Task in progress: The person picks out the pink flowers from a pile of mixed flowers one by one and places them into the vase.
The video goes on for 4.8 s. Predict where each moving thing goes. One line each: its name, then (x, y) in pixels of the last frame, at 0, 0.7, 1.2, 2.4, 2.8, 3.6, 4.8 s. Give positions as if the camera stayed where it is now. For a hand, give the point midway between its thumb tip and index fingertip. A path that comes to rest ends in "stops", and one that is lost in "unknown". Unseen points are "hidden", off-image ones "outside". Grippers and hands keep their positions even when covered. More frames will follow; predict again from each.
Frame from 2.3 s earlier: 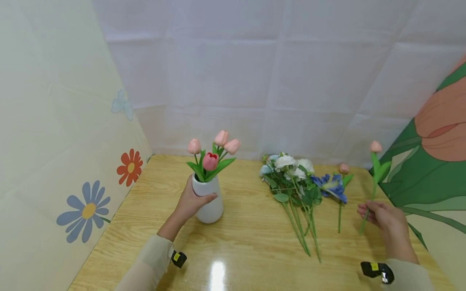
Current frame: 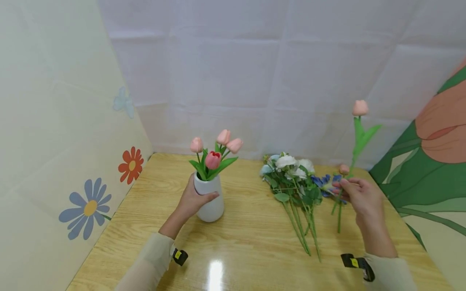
pink tulip with green stem: (357, 150) (338, 144) (327, 138) (303, 134) (295, 132) (274, 132) (244, 122)
right hand: (351, 179) (334, 173) (324, 170) (300, 166) (292, 165) (272, 166) (242, 159)

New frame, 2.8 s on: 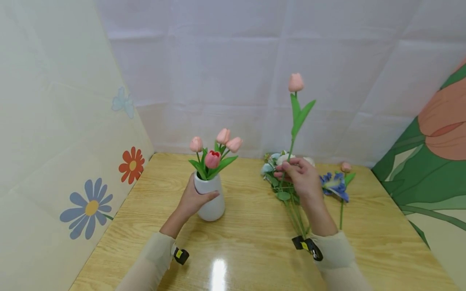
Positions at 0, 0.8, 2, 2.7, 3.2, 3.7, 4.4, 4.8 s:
pink tulip with green stem: (295, 130) (274, 130) (243, 121) (233, 113) (228, 111) (228, 109) (232, 110) (236, 111)
right hand: (292, 164) (272, 164) (242, 158) (231, 151) (228, 148) stops

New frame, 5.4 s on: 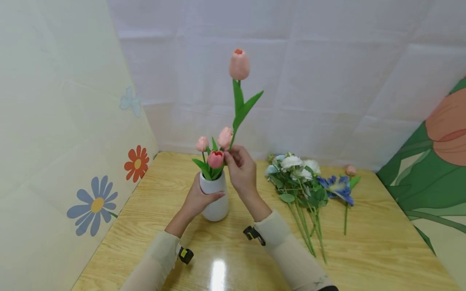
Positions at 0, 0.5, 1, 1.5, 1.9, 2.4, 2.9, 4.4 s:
pink tulip with green stem: (239, 116) (255, 132) (253, 140) (251, 140) (250, 138) (237, 151) (238, 151) (231, 157)
right hand: (234, 152) (238, 154) (237, 157) (235, 161) (236, 155) (234, 159) (235, 158) (251, 170)

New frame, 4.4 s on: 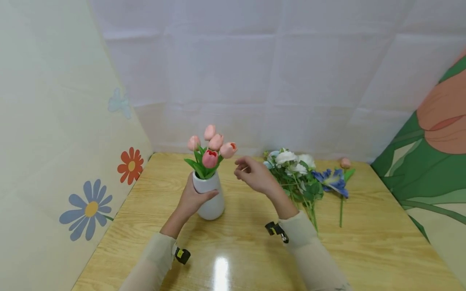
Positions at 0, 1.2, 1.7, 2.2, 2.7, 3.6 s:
right hand: (244, 167) (276, 169) (290, 170) (302, 172) (319, 177) (341, 188)

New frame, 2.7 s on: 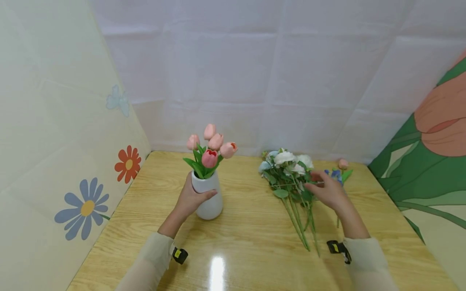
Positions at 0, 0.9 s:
right hand: (317, 177) (339, 189)

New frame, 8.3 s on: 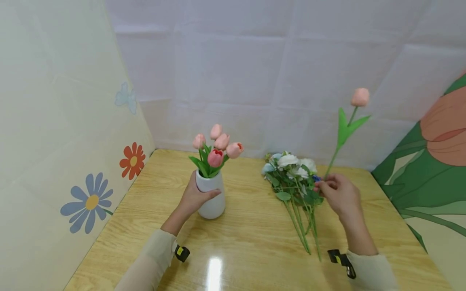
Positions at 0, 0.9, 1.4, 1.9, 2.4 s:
pink tulip with green stem: (341, 141) (305, 133) (291, 128) (274, 125) (251, 123)
right hand: (330, 180) (297, 176) (283, 173) (268, 173) (247, 173)

